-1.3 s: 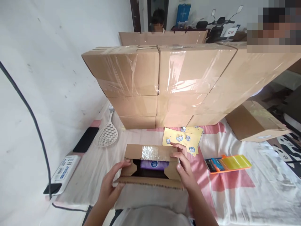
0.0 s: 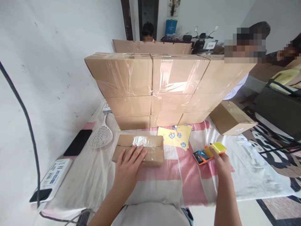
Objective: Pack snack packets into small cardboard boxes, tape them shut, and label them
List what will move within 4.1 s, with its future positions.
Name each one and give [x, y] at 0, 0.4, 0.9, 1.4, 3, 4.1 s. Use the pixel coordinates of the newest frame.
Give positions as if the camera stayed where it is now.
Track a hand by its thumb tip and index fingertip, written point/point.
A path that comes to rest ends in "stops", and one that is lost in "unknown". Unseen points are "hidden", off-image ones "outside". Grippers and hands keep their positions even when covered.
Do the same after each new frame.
orange and blue tape dispenser with yellow roll: hidden [194, 164] [177, 170] [184, 169] [192, 173] [191, 172]
left hand: [141, 160]/[148, 152] [139, 159]/[145, 147] [169, 182]/[170, 169] [159, 174]/[159, 168] [175, 144]/[177, 142] [169, 140]/[171, 141]

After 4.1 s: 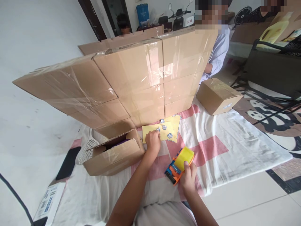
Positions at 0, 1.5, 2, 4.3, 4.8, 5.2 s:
orange and blue tape dispenser with yellow roll: [180, 165] [180, 158] [176, 154] [167, 176] [170, 198] [183, 200]
left hand: [157, 136]/[160, 136] [173, 166]/[176, 175] [169, 171]/[172, 176] [161, 187]/[160, 198] [165, 215]/[163, 225] [163, 209]/[163, 220]
right hand: [184, 160]/[179, 161] [187, 156]/[180, 162] [192, 141]/[182, 145] [188, 154]/[180, 156] [179, 169]/[177, 177] [206, 173]/[196, 171]

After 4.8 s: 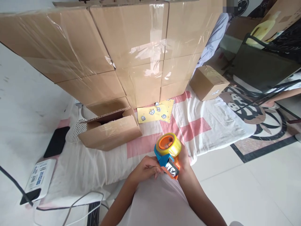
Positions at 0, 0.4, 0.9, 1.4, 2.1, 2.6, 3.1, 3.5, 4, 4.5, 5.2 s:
small cardboard box: [111, 132] [111, 132] [111, 132] [111, 132] [111, 132] [111, 132] [111, 132] [115, 133] [115, 128] [117, 128] [117, 128]
orange and blue tape dispenser with yellow roll: [167, 154] [181, 154] [182, 149] [173, 133] [167, 120] stops
strip of clear tape: hidden hidden hidden [152, 156] [146, 149] [138, 165] [150, 150] [133, 157] [118, 127] [117, 123] [121, 122]
left hand: [161, 170]/[158, 179] [159, 167]/[158, 177] [159, 162]/[158, 174] [148, 152]/[150, 160] [141, 147]/[145, 154] [139, 164]/[145, 169] [101, 148]/[101, 144] [108, 144]/[107, 133] [113, 137]/[107, 129] [116, 139]/[110, 126] [115, 139]/[110, 126]
right hand: [173, 139]/[171, 145] [195, 140]/[187, 140] [202, 141]/[192, 139] unknown

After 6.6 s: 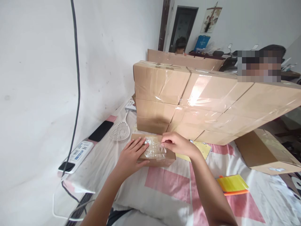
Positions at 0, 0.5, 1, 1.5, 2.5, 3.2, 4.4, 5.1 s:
strip of clear tape: [159, 150] [167, 158] [159, 149] [159, 145] [159, 147] [158, 147] [156, 150] [156, 150]
right hand: [162, 144]/[166, 149] [171, 154]/[175, 163] [161, 139]/[164, 144] [161, 139]/[162, 136] [161, 145]/[167, 142] [161, 145]/[164, 142] [162, 142]/[163, 125] [151, 151]/[152, 140]

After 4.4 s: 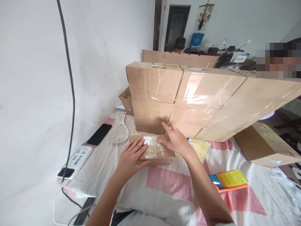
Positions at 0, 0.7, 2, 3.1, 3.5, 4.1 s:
left hand: [148, 159]/[148, 145] [147, 157]/[148, 145] [147, 159]/[149, 145] [154, 164]/[160, 155] [184, 181]/[187, 177] [181, 169]/[176, 159]
right hand: [161, 141]/[161, 125] [150, 151]/[150, 140] [185, 147]/[181, 147] [185, 150]/[182, 145] [187, 153]/[182, 141] [189, 153]/[186, 145]

